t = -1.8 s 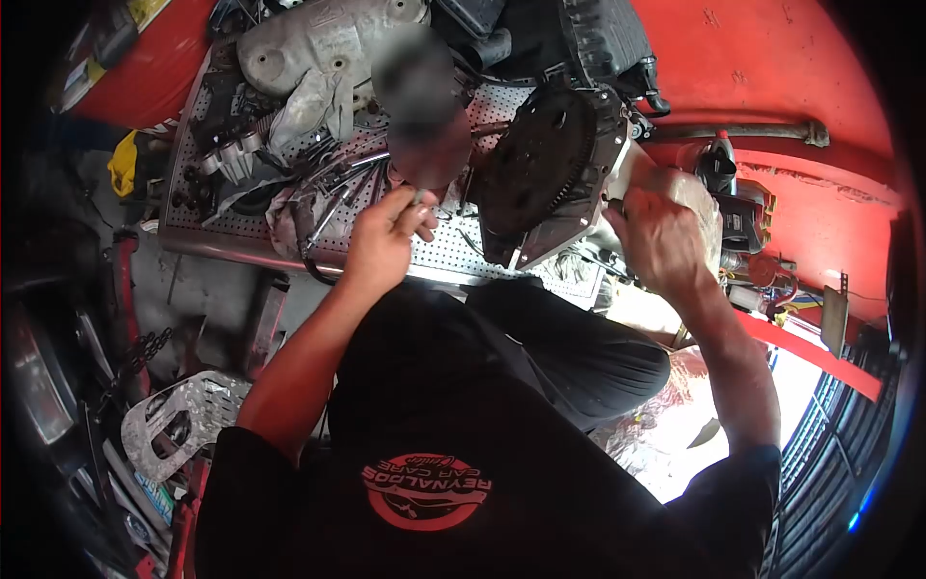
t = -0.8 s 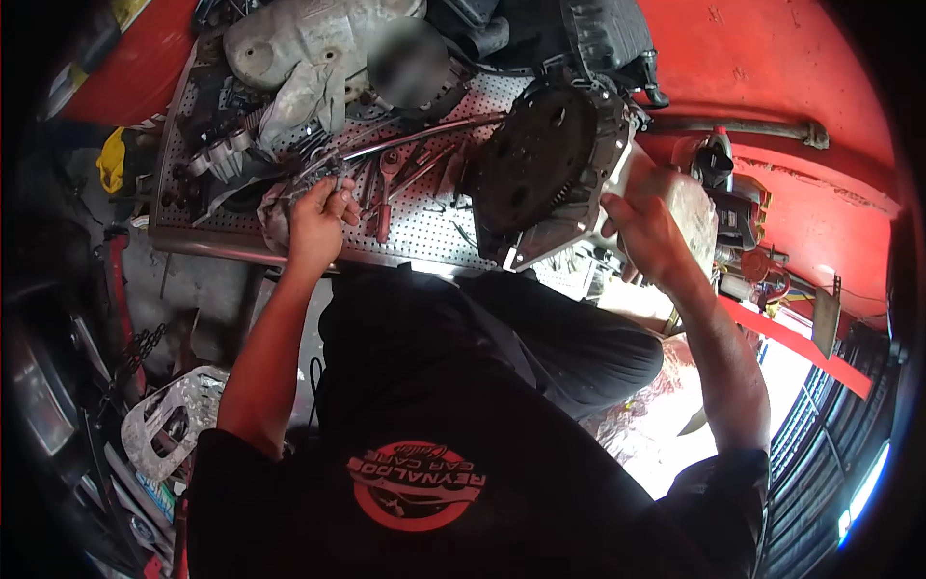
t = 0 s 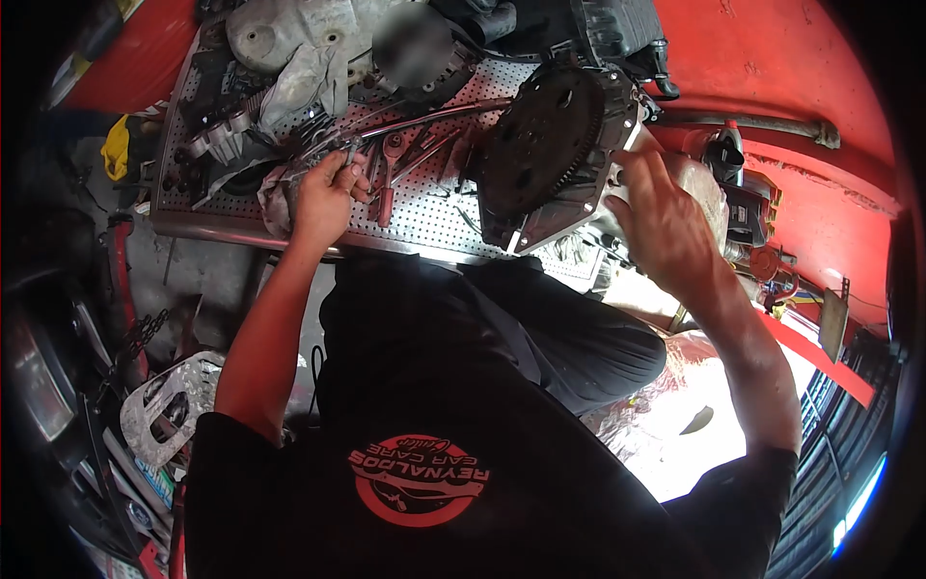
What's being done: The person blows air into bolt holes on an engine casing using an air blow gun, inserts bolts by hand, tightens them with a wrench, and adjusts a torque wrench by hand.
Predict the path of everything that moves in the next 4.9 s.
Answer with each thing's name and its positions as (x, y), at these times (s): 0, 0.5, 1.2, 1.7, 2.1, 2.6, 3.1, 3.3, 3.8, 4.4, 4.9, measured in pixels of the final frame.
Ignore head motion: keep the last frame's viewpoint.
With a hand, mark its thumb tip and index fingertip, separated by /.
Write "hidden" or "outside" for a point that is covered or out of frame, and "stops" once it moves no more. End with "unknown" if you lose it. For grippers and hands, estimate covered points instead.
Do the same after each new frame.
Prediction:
long steel bolt: (613, 177) (622, 192) (627, 197) (636, 259) hidden hidden hidden (686, 234) stops
left hand: (356, 166)/(362, 162) (349, 171)/(356, 169) (354, 172)/(360, 170) (586, 280)/(602, 268) (629, 208)/(630, 186) (646, 190)/(642, 181) (675, 200)/(672, 193) (667, 184)/(658, 177) (630, 184)/(625, 167) stops
right hand: (622, 183)/(623, 163) (626, 195)/(627, 204) (626, 169)/(628, 226) (644, 270)/(621, 252) (755, 237)/(734, 231) (743, 216)/(723, 211) (742, 220)/(726, 211) (741, 219)/(726, 213) (743, 223)/(728, 217) (738, 219)/(729, 210) (735, 223)/(727, 220)

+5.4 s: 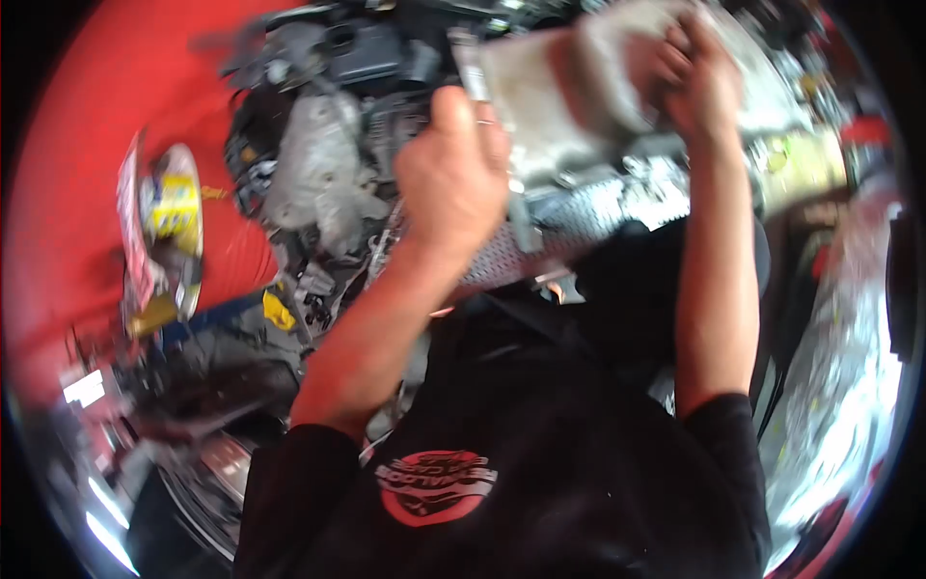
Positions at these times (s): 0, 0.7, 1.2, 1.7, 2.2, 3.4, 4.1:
metal air blow gun with hose: (380, 254) (380, 254) (352, 264) (192, 278) (415, 70) (441, 103) (430, 98)
long steel bolt: (677, 87) (701, 80) (677, 54) hidden hidden (689, 112) (673, 138)
left hand: (500, 123)/(478, 117) (439, 236)/(418, 236) (351, 294)/(342, 297) (161, 341)/(130, 340) (407, 92)/(354, 56) (453, 134)/(405, 156) (438, 128)/(398, 156)
right hand: (695, 15)/(678, 18) (710, 12)/(687, 8) (685, 10)/(658, 7) (372, 217)/(340, 173) (509, 150)/(506, 107) (675, 94)/(657, 87) (680, 89)/(660, 75)

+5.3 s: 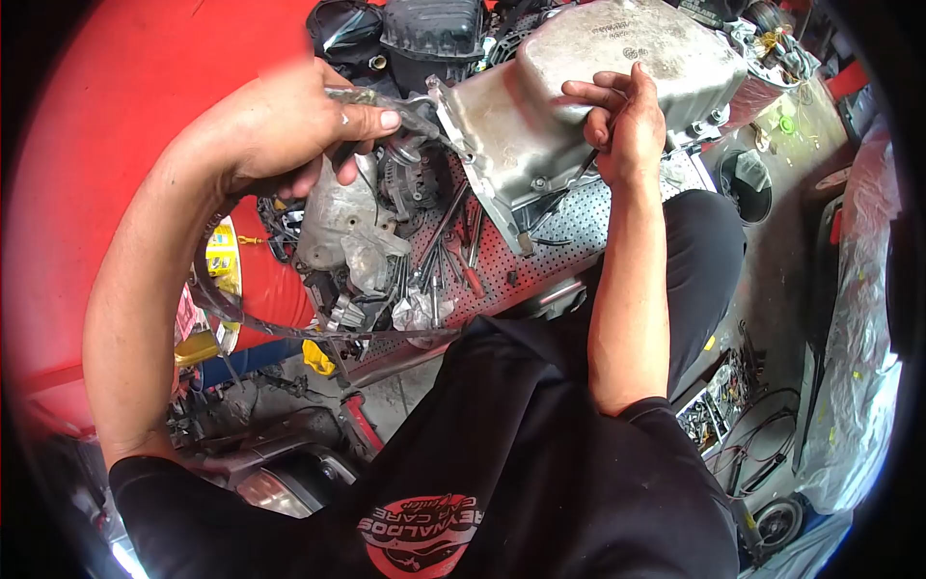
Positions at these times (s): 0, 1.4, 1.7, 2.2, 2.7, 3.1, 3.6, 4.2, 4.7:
metal air blow gun with hose: (379, 104) (360, 150) (355, 163) (360, 167) (358, 168) (356, 161) (390, 150) (363, 158) (369, 153)
long steel bolt: (608, 130) (595, 151) (484, 128) (471, 133) (466, 135) (470, 132) stops
left hand: (395, 123)/(364, 150) (385, 132)/(348, 169) (355, 152)/(346, 170) (358, 156)/(343, 169) (376, 147)/(341, 172) (348, 147)/(340, 160) (346, 158)/(364, 152) (349, 156)/(343, 161) (339, 165)/(342, 153)
right hand: (641, 67)/(597, 78) (618, 69)/(589, 77) (462, 139)/(472, 121) (446, 145)/(453, 132) stops

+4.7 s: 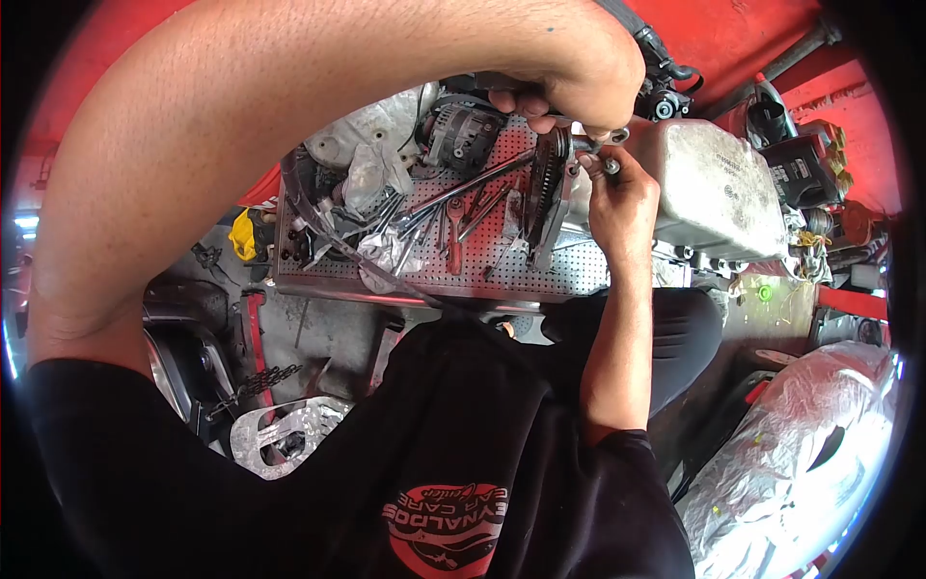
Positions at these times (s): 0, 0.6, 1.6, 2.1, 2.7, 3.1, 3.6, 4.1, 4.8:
metal air blow gun with hose: (595, 139) (592, 139) (390, 225) (419, 202) stops
long steel bolt: (609, 165) (606, 167) (586, 267) (445, 233) (422, 205) (405, 224) (579, 159) (556, 157) (569, 164)
dirty white rag: (391, 259) (391, 259) (391, 259) (371, 248) (423, 232) (404, 244) (373, 238) stops
left hand: (537, 113)/(533, 100) (571, 118)/(544, 112) (371, 197)/(360, 185) (368, 265)/(365, 259) (392, 240)/(389, 232) (361, 231)/(365, 241) (483, 249)/(477, 211) (454, 239)/(452, 214) (452, 222)/(448, 199)
right hand: (584, 157)/(592, 153) (585, 159)/(592, 153) (648, 227)/(625, 215) (495, 164)/(473, 191) (436, 157)/(426, 170) (442, 144)/(442, 176) (657, 135)/(624, 140) (579, 143)/(571, 135) (568, 158)/(601, 174)

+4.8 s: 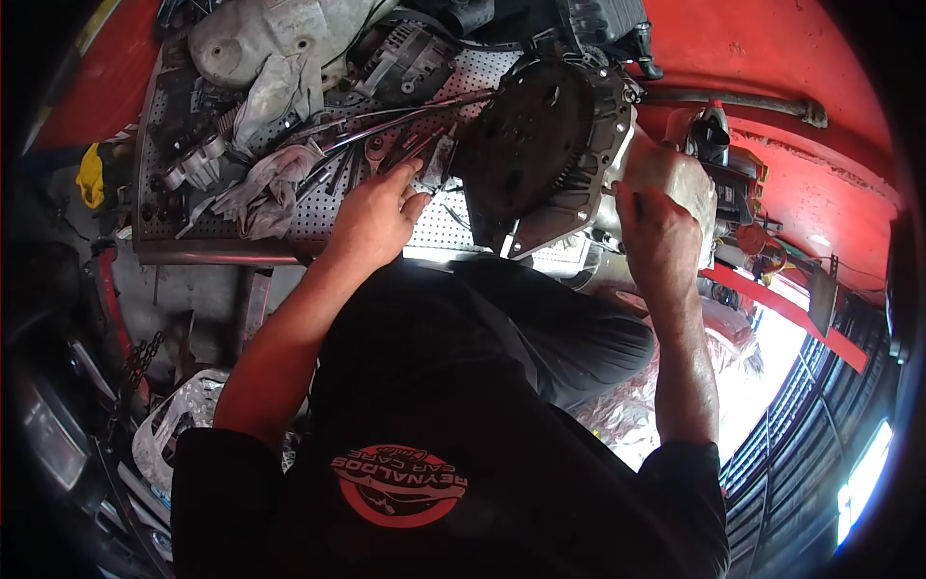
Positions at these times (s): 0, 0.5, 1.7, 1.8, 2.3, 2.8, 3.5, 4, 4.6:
left hand: (423, 198)/(417, 164) (432, 198)/(437, 164) (441, 192)/(437, 160) (438, 185)/(434, 153) (397, 177)/(388, 150) (387, 202)/(377, 187) (420, 144)/(419, 131) (381, 233)/(377, 217) (311, 234)/(313, 205)
right hand: (619, 187)/(639, 212) (621, 200)/(635, 210) (614, 208)/(625, 187) (626, 212)/(633, 192) (622, 199)/(628, 201) (607, 192)/(619, 201) (613, 187)/(623, 198) (603, 186)/(616, 180) (613, 198)/(613, 184)

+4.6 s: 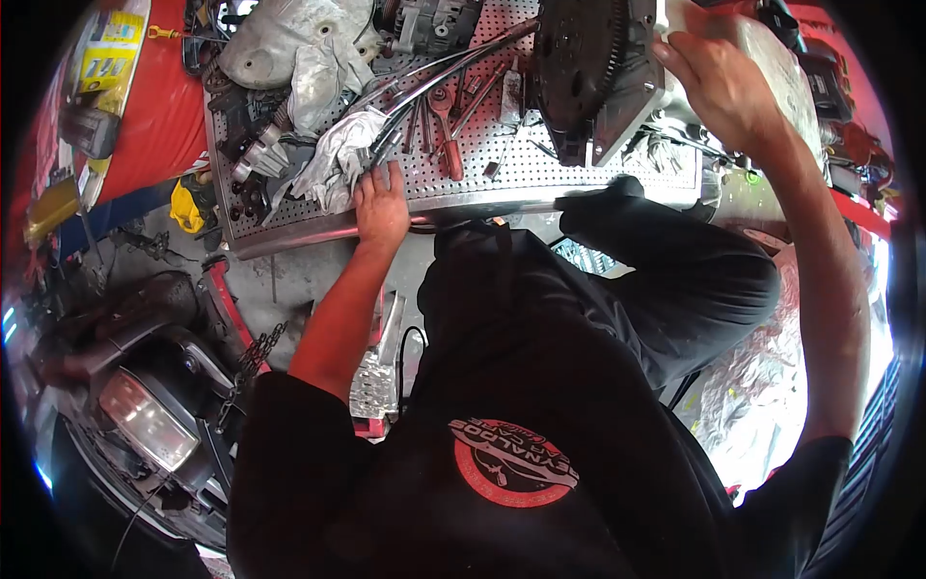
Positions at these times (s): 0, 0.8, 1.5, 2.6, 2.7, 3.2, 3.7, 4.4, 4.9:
socket wrench: hidden (376, 158) (391, 102) (753, 79) (753, 71) (690, 47) (690, 46) (764, 69) (768, 87)
left hand: (392, 193)/(387, 165) (370, 186)/(364, 169) (420, 103)/(402, 100) unknown
right hand: (677, 61)/(670, 45) (673, 54)/(672, 47) (686, 40)/(693, 53) (685, 59)/(691, 29) (691, 64)/(690, 41) (702, 61)/(705, 37) (705, 77)/(723, 55) (705, 60)/(707, 33) (703, 60)/(707, 39)

